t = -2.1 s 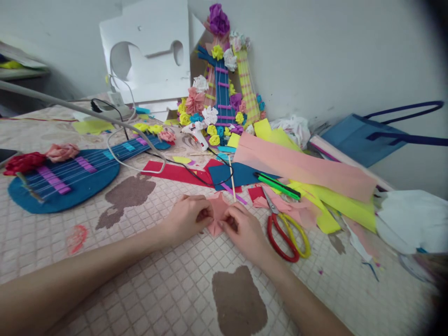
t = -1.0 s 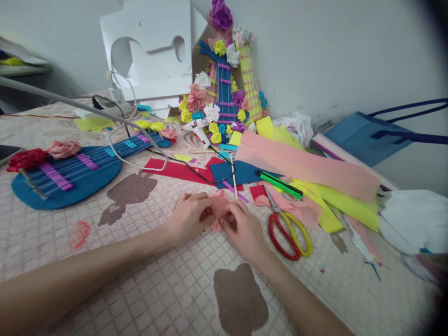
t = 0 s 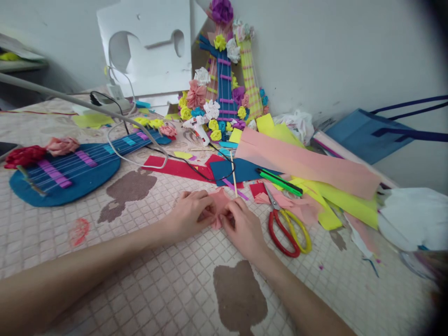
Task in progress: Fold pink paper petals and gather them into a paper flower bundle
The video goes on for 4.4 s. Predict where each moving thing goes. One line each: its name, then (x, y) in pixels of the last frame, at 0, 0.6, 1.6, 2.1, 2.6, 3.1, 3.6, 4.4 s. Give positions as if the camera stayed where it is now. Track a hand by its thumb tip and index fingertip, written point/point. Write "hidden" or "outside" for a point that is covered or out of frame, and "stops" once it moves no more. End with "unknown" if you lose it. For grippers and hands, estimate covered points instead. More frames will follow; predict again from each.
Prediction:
left hand: (210, 217)/(212, 215) (211, 220)/(212, 215) (201, 204)/(206, 204) (214, 226)/(216, 219) (211, 221)/(215, 219) (213, 222)/(216, 224) (219, 235)/(216, 223) (219, 213)/(216, 217)
right hand: (224, 216)/(223, 218) (222, 220)/(222, 219) (215, 225)/(221, 219) (230, 220)/(227, 212) (245, 222)/(232, 213) (238, 218)/(232, 216) stops

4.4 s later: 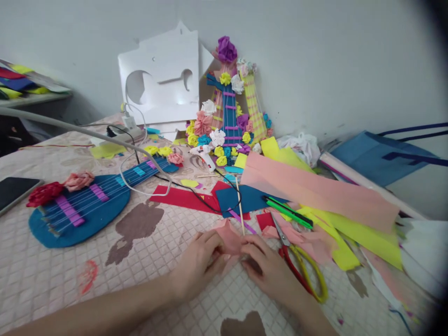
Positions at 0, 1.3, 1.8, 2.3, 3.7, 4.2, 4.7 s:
small pink paper petal piece: (230, 241) (229, 240) (231, 248) (224, 256) (221, 254) stops
left hand: (227, 257)/(223, 261) (228, 270)/(231, 268) (218, 258)/(221, 264) (210, 255)/(217, 258) (204, 264)/(206, 267) (207, 260)/(203, 262) (207, 258)/(202, 260)
right hand: (249, 262)/(239, 258) (241, 258)/(241, 262) (244, 261)/(243, 244) (241, 263)/(234, 263) (237, 274)/(232, 276) (236, 269)/(235, 275) (235, 266)/(235, 273)

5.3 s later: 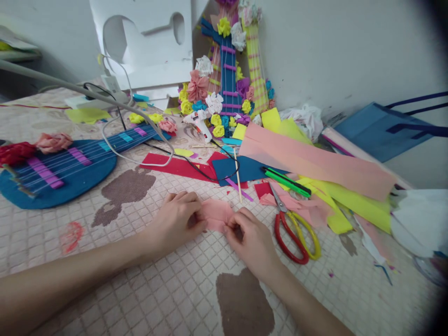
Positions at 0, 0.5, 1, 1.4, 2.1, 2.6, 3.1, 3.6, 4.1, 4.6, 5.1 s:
small pink paper petal piece: (216, 216) (216, 215) (218, 213) (216, 215) (215, 217) (214, 215) (215, 218) (215, 218) (216, 206) (212, 207) (214, 218)
left hand: (201, 221)/(199, 223) (200, 219)/(204, 218) (209, 221)/(206, 220) (196, 217)/(201, 219) (195, 201)/(196, 192) (207, 220)/(205, 201) (202, 206)/(204, 208) (207, 206)/(211, 203) (207, 196)/(204, 194) (207, 198)/(199, 195) (201, 219)/(209, 205)
right hand: (229, 227)/(231, 235) (230, 228)/(227, 228) (223, 226)/(224, 225) (235, 228)/(229, 228) (239, 221)/(237, 220) (233, 226)/(230, 221) (232, 224)/(229, 225) (241, 220)/(235, 221) (245, 216)/(239, 216) (230, 227)/(228, 225) (216, 244)/(217, 238)

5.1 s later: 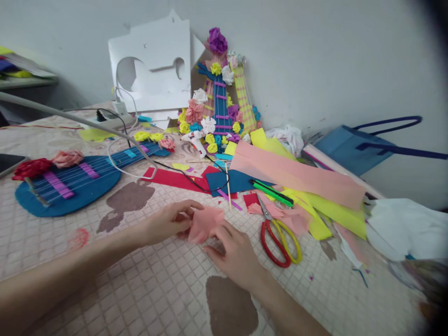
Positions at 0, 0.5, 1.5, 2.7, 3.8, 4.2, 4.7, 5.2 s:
small pink paper petal piece: (206, 224) (206, 220) (206, 221) (212, 233) (210, 233) (210, 230) (213, 226) (212, 226)
left hand: (194, 225)/(202, 213) (202, 218)/(195, 216) (195, 218)/(194, 213) (193, 233)/(198, 243) (197, 233)/(197, 238) stops
right hand: (207, 248)/(208, 242) (210, 243)/(212, 239) (219, 241)/(211, 244) (231, 235)/(224, 233) (224, 245)/(219, 249) (224, 244)/(220, 245) (224, 244)/(220, 238) (223, 240)/(222, 242)

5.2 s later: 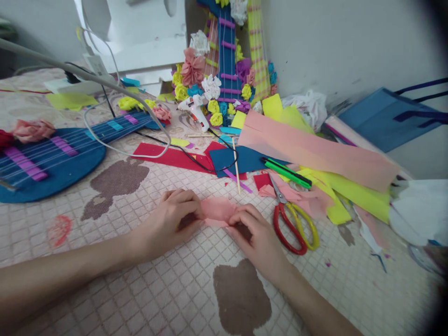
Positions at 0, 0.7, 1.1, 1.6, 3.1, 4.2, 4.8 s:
left hand: (198, 219)/(200, 222) (199, 216)/(197, 219) (198, 217)/(197, 219) (196, 215)/(205, 221) (197, 214)/(209, 200) (198, 215)/(204, 211) (204, 216)/(205, 210)
right hand: (232, 227)/(230, 231) (231, 223)/(230, 229) (231, 223)/(229, 229) (230, 223)/(223, 224) (248, 218)/(233, 215) (236, 220)/(224, 216) (230, 223)/(221, 220)

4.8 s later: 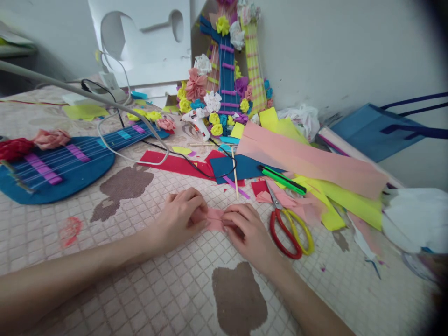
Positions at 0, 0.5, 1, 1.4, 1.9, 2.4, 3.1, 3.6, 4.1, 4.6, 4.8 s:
right hand: (229, 226)/(220, 224) (230, 228)/(227, 226) (229, 225)/(228, 228) (230, 225)/(228, 227) (229, 228)/(231, 230) (229, 226)/(230, 228) (229, 225)/(231, 221) (235, 222)/(236, 218) (234, 221)/(230, 219) (225, 232)/(219, 224) (227, 230)/(219, 225)

